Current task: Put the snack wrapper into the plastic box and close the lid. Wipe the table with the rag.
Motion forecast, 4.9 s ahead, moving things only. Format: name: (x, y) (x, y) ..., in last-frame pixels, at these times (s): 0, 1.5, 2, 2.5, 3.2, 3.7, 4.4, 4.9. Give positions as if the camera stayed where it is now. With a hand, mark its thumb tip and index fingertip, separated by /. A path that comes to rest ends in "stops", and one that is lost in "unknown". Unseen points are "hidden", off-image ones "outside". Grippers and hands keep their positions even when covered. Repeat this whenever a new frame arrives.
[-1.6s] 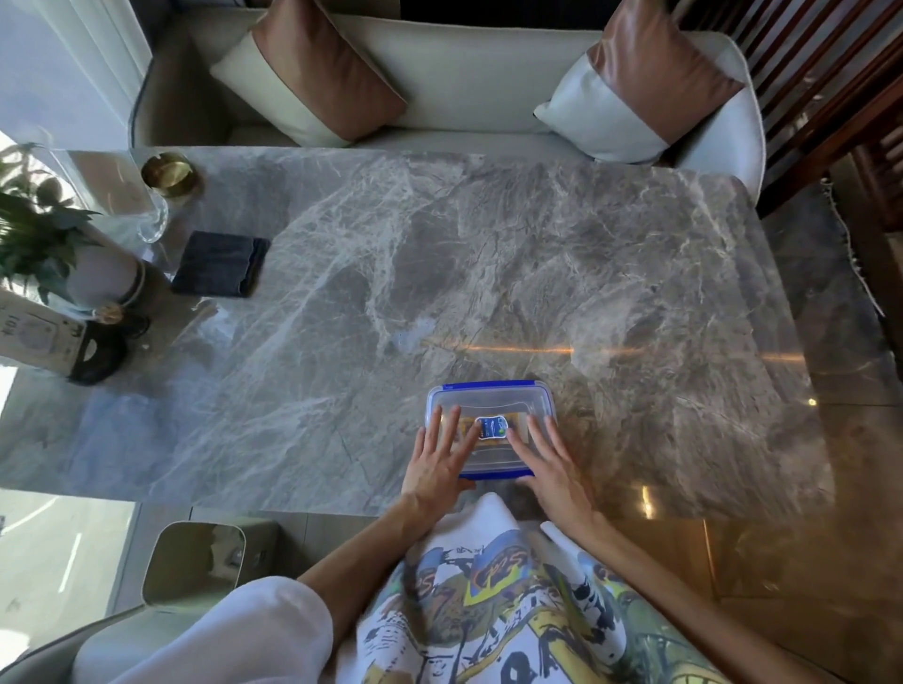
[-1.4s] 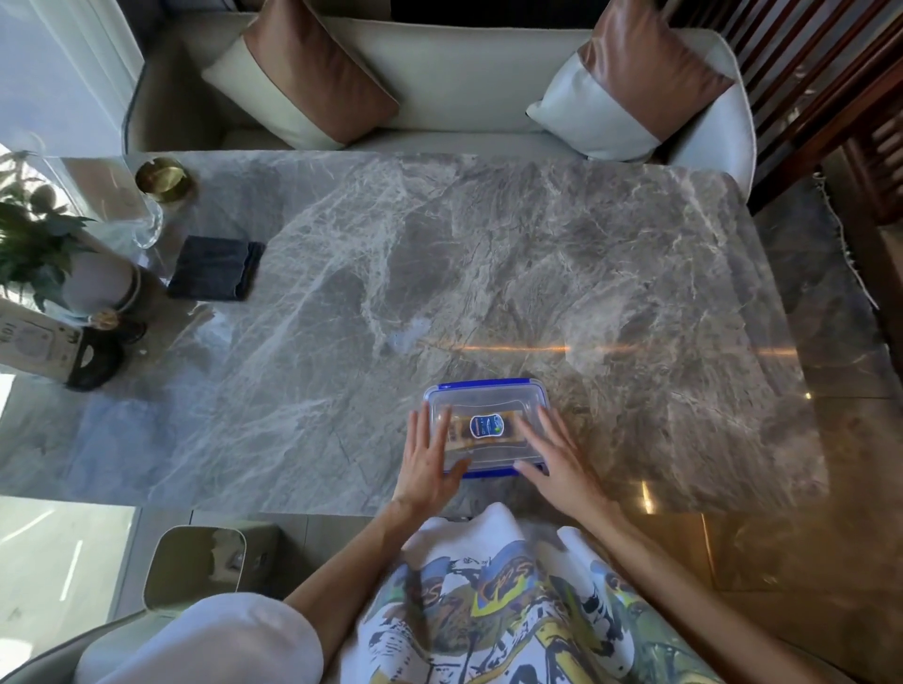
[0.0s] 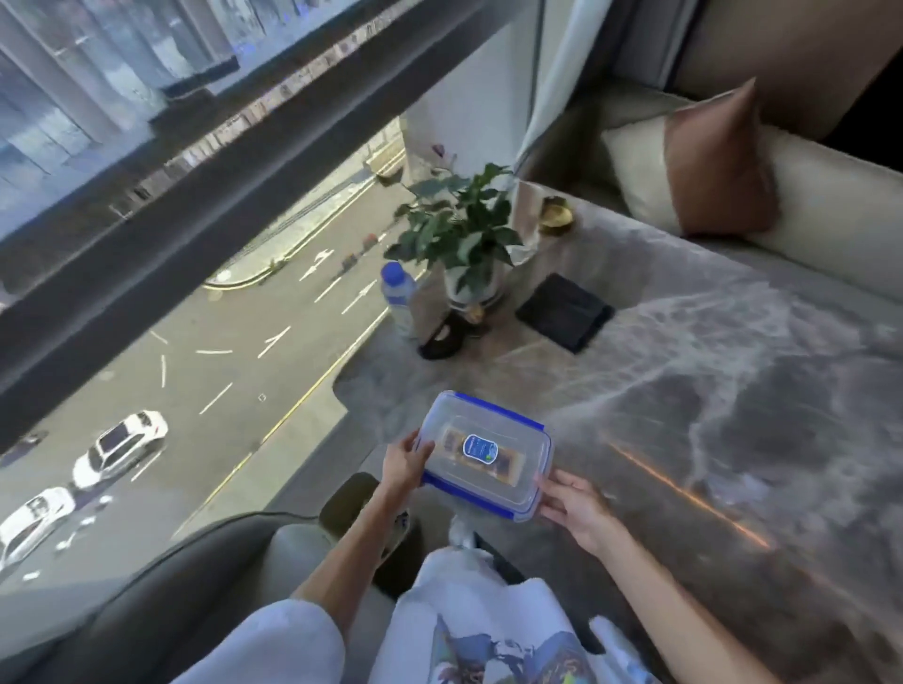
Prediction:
clear plastic box with blue-clipped lid: (483, 454) (382, 385) (382, 385) (382, 385) (382, 385) (382, 385) hidden hidden
dark grey folded rag: (564, 312) (564, 312) (564, 312) (574, 302) (711, 363) outside (888, 555) (835, 484)
left hand: (433, 441)/(430, 431) (487, 344)/(493, 347) (545, 290)/(535, 292) (561, 294)/(556, 292) (756, 402)/(748, 394) outside (662, 429)/(665, 396) (661, 430)/(666, 394)
right hand: (533, 483)/(530, 475) (542, 376)/(537, 378) (569, 321)/(573, 311) (569, 303)/(574, 314) (765, 368)/(753, 383) outside outside/(899, 540) (806, 483)/(834, 488)

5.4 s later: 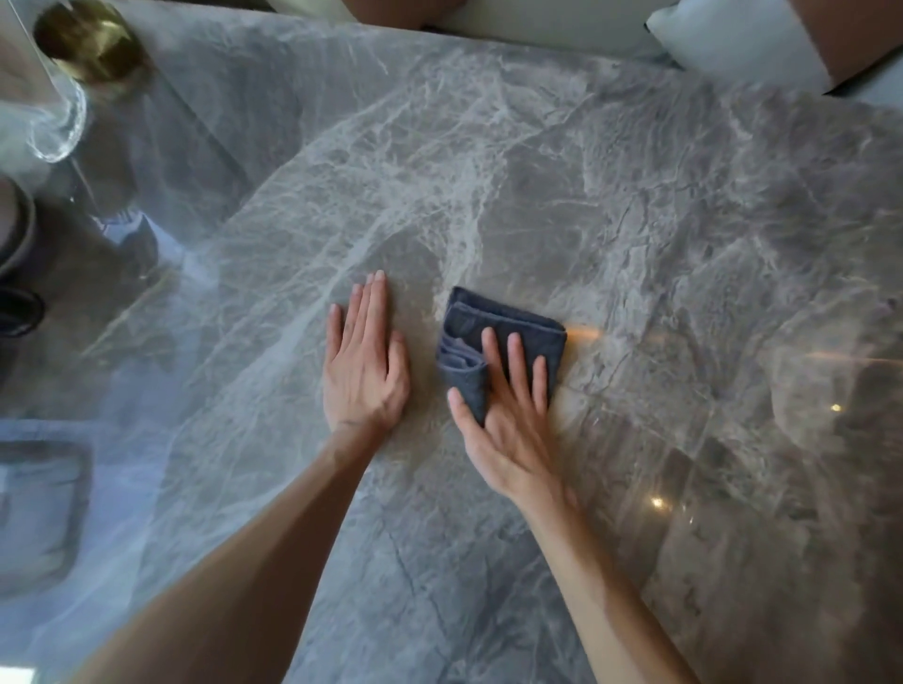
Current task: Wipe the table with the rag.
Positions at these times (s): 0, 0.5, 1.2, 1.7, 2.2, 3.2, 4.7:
dark grey folded rag: (501, 353) (546, 328) (544, 402) (571, 313) (639, 361) (576, 414) (328, 417)
left hand: (389, 332)/(374, 275) (395, 331)/(375, 272) (380, 335)/(358, 284) (390, 333)/(363, 281) (398, 336)/(373, 285) (388, 335)/(364, 278) (240, 443)/(280, 430)
right hand: (452, 392)/(475, 333) (493, 358)/(508, 307) (503, 453)/(511, 392) (509, 348)/(527, 295) (591, 397)/(602, 345) (550, 474)/(538, 407) (248, 437)/(306, 408)

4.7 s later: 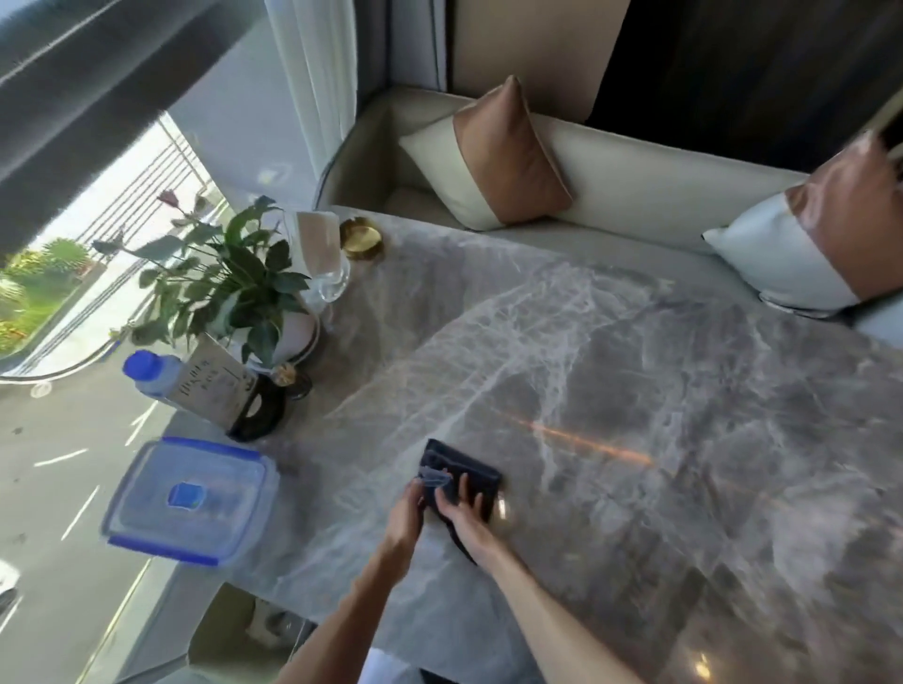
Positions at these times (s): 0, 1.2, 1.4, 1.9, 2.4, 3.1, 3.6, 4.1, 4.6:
dark grey folded rag: (460, 487) (375, 289) (398, 315) (367, 296) (378, 344) (366, 343) (362, 346) (372, 348) (370, 346)
left hand: (422, 491)/(438, 488) (354, 305)/(335, 273) (371, 325)/(373, 292) (351, 345)/(358, 321) (348, 349)/(332, 347) (360, 359)/(356, 352) (330, 361)/(326, 358) (342, 373)/(326, 364) (341, 364)/(353, 334)
right hand: (430, 488)/(449, 478) (382, 270)/(372, 258) (390, 285)/(381, 287) (420, 327)/(387, 319) (406, 367)/(416, 360) (379, 328)/(383, 319) (376, 323)/(377, 309) (393, 383)/(402, 383) (396, 377)/(400, 337)

